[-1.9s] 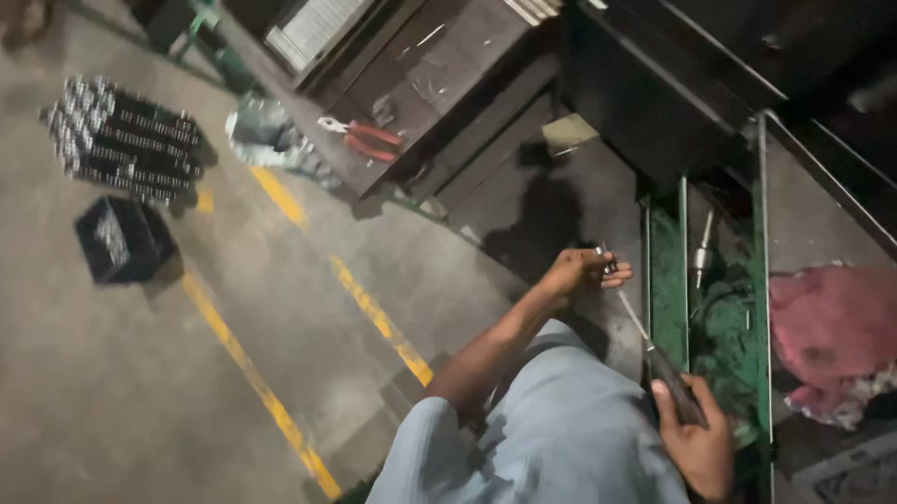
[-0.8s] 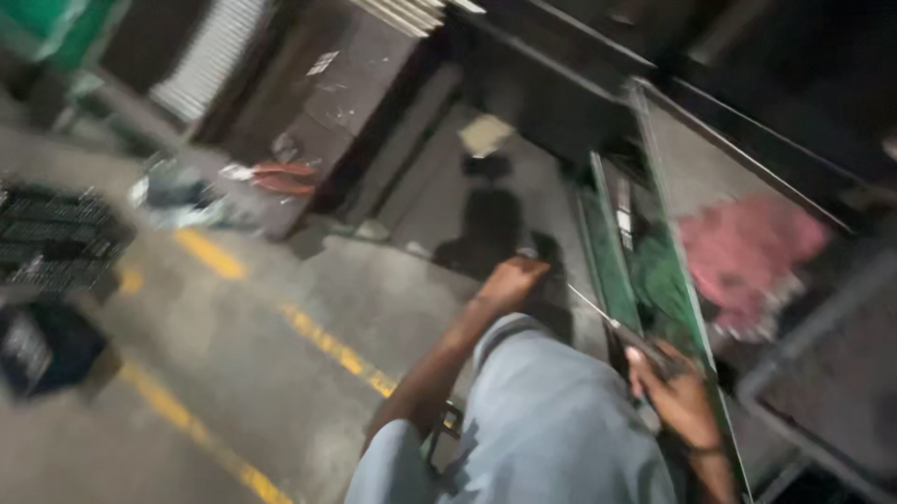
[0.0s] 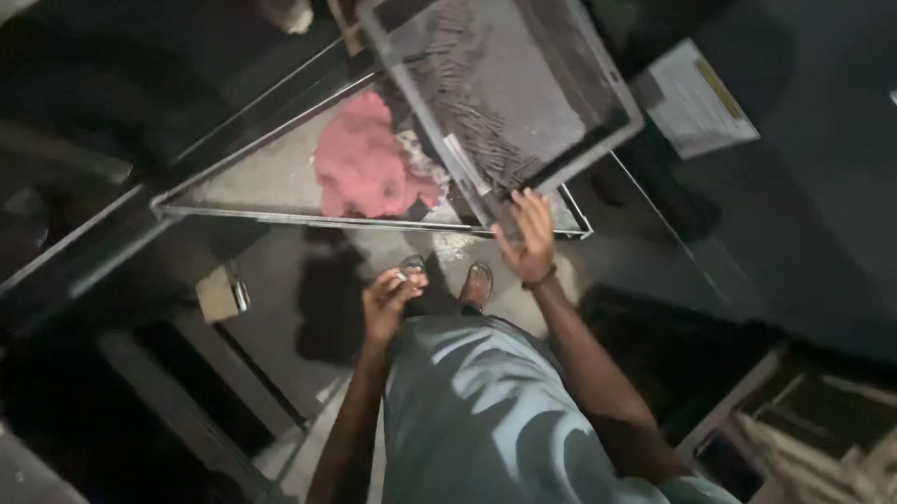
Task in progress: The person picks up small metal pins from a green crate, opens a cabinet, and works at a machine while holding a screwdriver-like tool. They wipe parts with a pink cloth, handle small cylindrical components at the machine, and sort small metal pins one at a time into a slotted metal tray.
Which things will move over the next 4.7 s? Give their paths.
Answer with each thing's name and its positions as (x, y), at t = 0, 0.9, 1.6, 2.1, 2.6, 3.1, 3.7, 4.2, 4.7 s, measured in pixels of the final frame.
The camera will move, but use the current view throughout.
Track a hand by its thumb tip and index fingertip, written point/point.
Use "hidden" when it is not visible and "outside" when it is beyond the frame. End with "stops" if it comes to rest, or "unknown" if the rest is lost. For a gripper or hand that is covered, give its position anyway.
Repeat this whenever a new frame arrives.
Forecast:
small hollow metal pin: (399, 279) (591, 378) (652, 448) (684, 502) outside outside outside outside hidden
left hand: (414, 279)/(411, 272) (590, 394)/(593, 387) (648, 456)/(645, 455) outside outside outside outside outside (627, 347)/(625, 341)
right hand: (502, 222)/(514, 204) outside outside outside outside outside outside outside (887, 500)/outside

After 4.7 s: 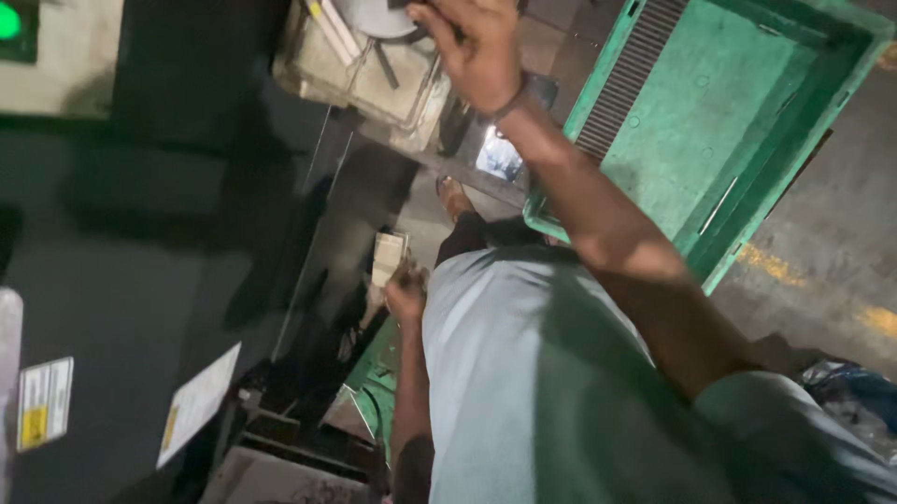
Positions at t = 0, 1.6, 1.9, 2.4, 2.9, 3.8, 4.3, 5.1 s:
small hollow metal pin: hidden hidden (638, 147) (606, 173) (578, 194) hidden hidden hidden
small hollow metal pin: hidden hidden hidden hidden (433, 241) (677, 349) outside outside
left hand: (425, 256)/(422, 250) (431, 254)/(427, 259) (439, 253)/(440, 253) (453, 261)/(456, 256) (452, 233)/(451, 231) (639, 365)/(666, 350) outside outside
right hand: (411, 12)/(416, 2) (474, 56)/(484, 50) (632, 151)/(631, 139) (588, 200)/(582, 188) (586, 182)/(591, 177) (676, 448)/(708, 449) outside outside

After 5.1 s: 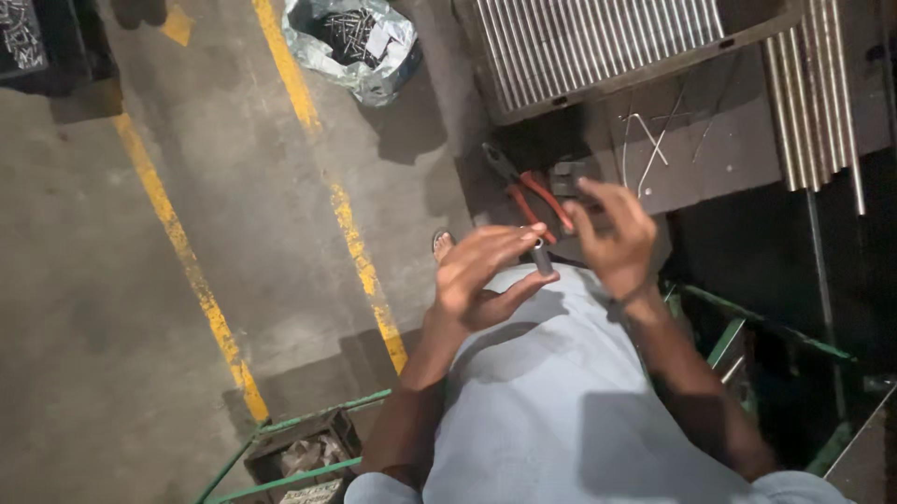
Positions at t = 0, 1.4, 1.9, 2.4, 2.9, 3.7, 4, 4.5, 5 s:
small hollow metal pin: (542, 258) (493, 267) (504, 279) (516, 282) (514, 287) (510, 291) (516, 291) stops
flat metal snap gauge: (568, 178) (535, 260) (508, 270) (511, 280) (501, 287) (596, 175) (585, 177) stops
left hand: (555, 275)/(533, 229) (486, 286)/(492, 254) (501, 293)/(497, 271) (508, 293)/(507, 263) (504, 300)/(503, 271) (514, 310)/(498, 275) (508, 306)/(500, 280) (507, 308)/(496, 293) (515, 311)/(500, 296)
right hand: (569, 215)/(585, 190) (545, 267)/(562, 238) (519, 275)/(528, 255) (528, 287)/(537, 266) (519, 288)/(528, 265) (596, 172)/(602, 157) (554, 274)/(548, 250) (529, 298)/(532, 281) (537, 300)/(539, 286)

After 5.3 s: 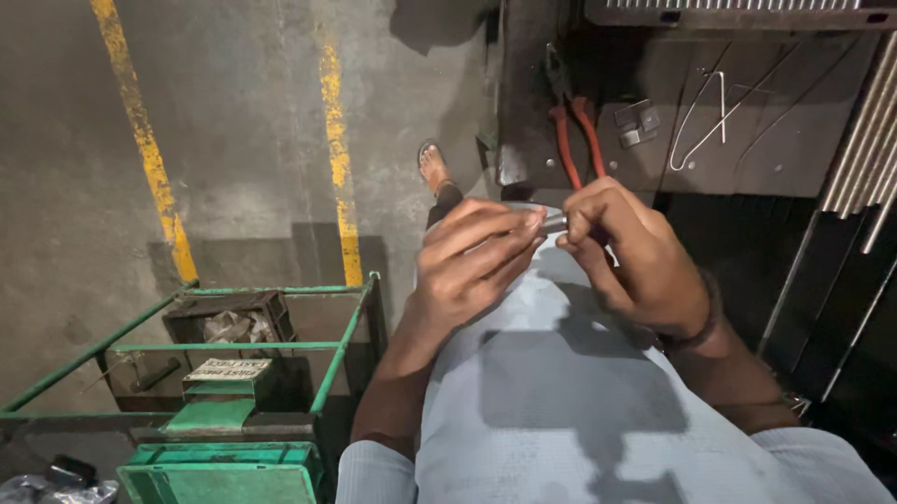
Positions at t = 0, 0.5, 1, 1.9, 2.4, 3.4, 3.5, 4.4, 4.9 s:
small hollow metal pin: (552, 224) (550, 222) (549, 222) (590, 169) (648, 124) (653, 123) (652, 119) outside outside
left hand: (538, 244)/(535, 223) (535, 242)/(530, 221) (518, 240)/(532, 213) (573, 180)/(573, 152) (634, 130)/(632, 111) (625, 133)/(623, 141) (629, 136)/(625, 135) (451, 196)/(442, 196) (441, 261)/(434, 261)
right hand: (568, 239)/(579, 227) (569, 231)/(578, 212) (563, 231)/(577, 218) (601, 187)/(625, 140) (655, 146)/(677, 102) (689, 122)/(696, 85) (680, 125)/(688, 73) outside outside

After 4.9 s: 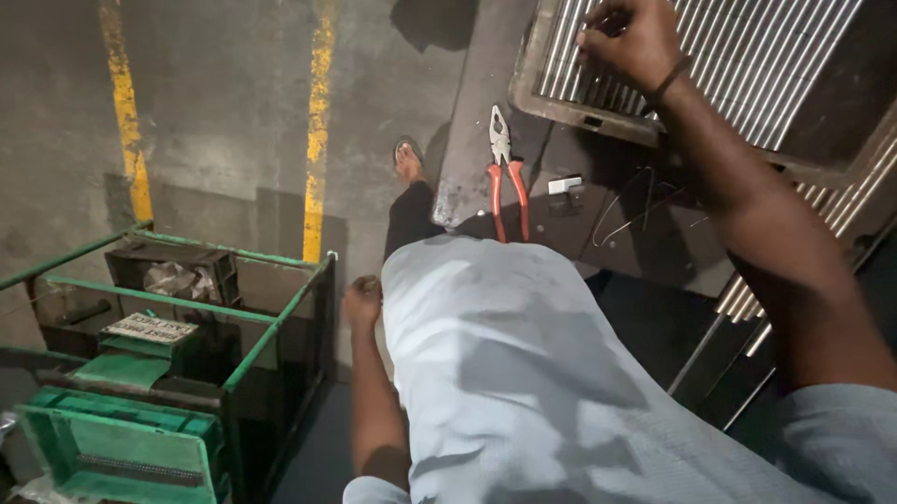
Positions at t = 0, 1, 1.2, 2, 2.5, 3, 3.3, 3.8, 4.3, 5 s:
dark sliding machine door with instruction sheets: hidden hidden hidden outside outside outside outside outside (890, 472) outside
left hand: (381, 271)/(376, 268) (343, 215)/(339, 207) (362, 214)/(357, 202) (578, 353)/(578, 341) outside outside outside outside outside/(704, 496) outside
right hand: (585, 35)/(593, 25) (618, 218)/(619, 220) (528, 296)/(545, 296) outside outside outside outside outside outside outside

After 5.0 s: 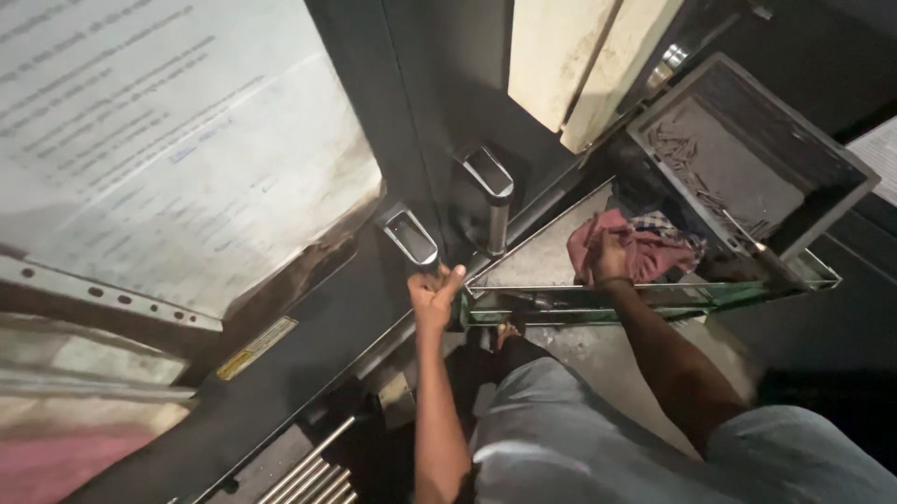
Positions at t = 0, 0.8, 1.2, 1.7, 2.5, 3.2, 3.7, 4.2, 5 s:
dark sliding machine door with instruction sheets: (287, 301) (286, 298) (286, 293) (285, 288) (285, 288) (82, 475) outside stops
left hand: (465, 260)/(451, 270) (463, 252)/(450, 274) (465, 248)/(451, 259) (463, 239)/(448, 255) (459, 237)/(437, 248) (302, 386)/(311, 384) (291, 408)/(250, 463) (391, 344)/(384, 339) (374, 307)/(366, 294)
right hand: (585, 230)/(590, 223) (496, 234)/(506, 200) (475, 197)/(486, 210) (475, 198)/(483, 203) (473, 193)/(482, 198) (403, 299)/(411, 305) unknown

